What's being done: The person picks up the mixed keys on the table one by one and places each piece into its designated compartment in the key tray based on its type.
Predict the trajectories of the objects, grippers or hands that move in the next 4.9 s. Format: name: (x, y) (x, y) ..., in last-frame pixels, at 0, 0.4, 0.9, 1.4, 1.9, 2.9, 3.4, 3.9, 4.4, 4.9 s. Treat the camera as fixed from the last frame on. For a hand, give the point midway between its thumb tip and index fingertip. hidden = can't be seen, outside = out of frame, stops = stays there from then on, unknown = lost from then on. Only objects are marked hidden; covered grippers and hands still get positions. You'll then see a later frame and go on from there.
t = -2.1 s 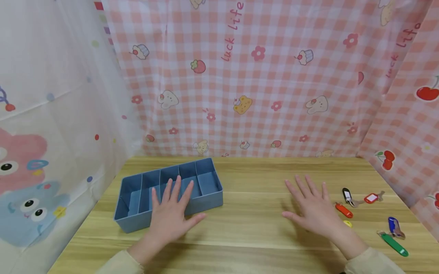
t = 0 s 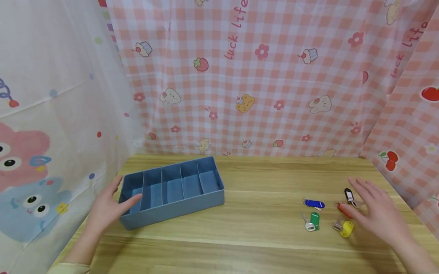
blue five-compartment tray: (171, 191) (171, 191) (171, 191) (171, 191) (172, 192) (197, 190) (208, 190) (218, 191) (226, 192) (230, 192)
left hand: (134, 183) (127, 183) (122, 188) (125, 193) (126, 193) (152, 188) (163, 186) (173, 186) (180, 185) (184, 186)
right hand: (338, 188) (346, 189) (358, 188) (363, 192) (369, 195) (386, 204) (391, 208) (392, 215) (389, 222) (385, 227)

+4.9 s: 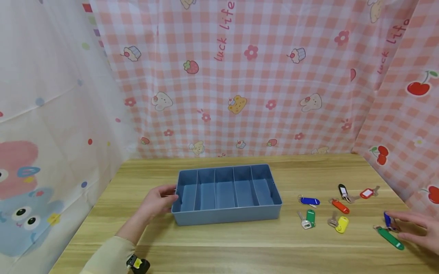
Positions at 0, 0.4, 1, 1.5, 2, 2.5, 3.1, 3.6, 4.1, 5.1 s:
blue five-compartment tray: (226, 194) (228, 195) (232, 198) (235, 200) stops
key with wide blue tag and white label: (390, 221) (390, 221) (390, 221) (390, 221) (390, 221) (390, 221) (389, 220) (391, 220) (389, 219) (375, 214)
left hand: (179, 190) (180, 189) (184, 190) stops
right hand: (379, 221) (379, 221) (379, 223) (378, 223) (379, 224) (380, 225) (381, 224) (381, 218) (382, 214) (374, 204)

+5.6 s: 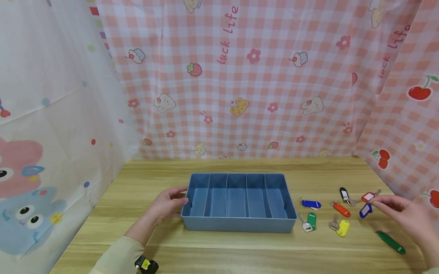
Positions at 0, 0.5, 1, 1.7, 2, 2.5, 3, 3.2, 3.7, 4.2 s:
key with wide blue tag and white label: (366, 210) (344, 202) (324, 196) (299, 184) (286, 179) (262, 176) (243, 181) (234, 183) (212, 186) (201, 187)
right hand: (364, 200) (342, 193) (323, 186) (298, 174) (286, 169) (262, 166) (241, 170) (233, 171) (211, 174) (200, 175)

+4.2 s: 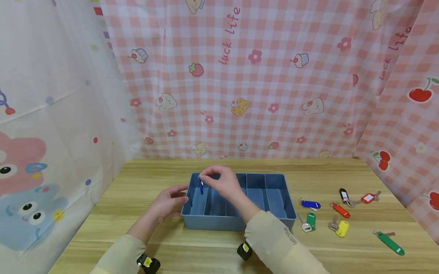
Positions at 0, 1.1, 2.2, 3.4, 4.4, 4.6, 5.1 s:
key with wide blue tag and white label: (202, 186) (198, 200) (199, 203) stops
right hand: (201, 175) (196, 179) (201, 178) (233, 181) (281, 179) (286, 179) (292, 182)

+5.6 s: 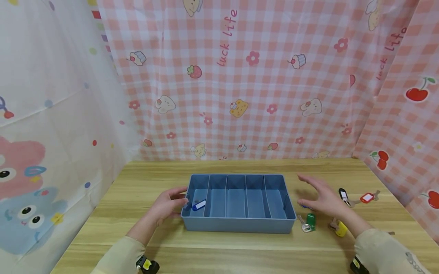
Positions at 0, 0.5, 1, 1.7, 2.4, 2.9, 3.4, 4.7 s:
key with slim blue tag: (306, 205) (306, 205) (306, 205) (306, 205) (306, 202) (307, 208) (309, 205) (308, 183)
right hand: (293, 186) (295, 190) (295, 194) (295, 196) (294, 199) (295, 199) (298, 194) (306, 175)

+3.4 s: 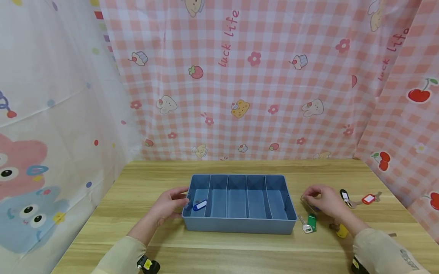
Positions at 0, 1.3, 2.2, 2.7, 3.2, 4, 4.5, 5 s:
key with slim blue tag: (311, 205) (310, 184) (299, 177) (287, 176) (270, 177) (245, 183) (231, 186) (217, 187)
right hand: (299, 195) (307, 175) (297, 168) (285, 166) (269, 168) (243, 173) (228, 175) (214, 177)

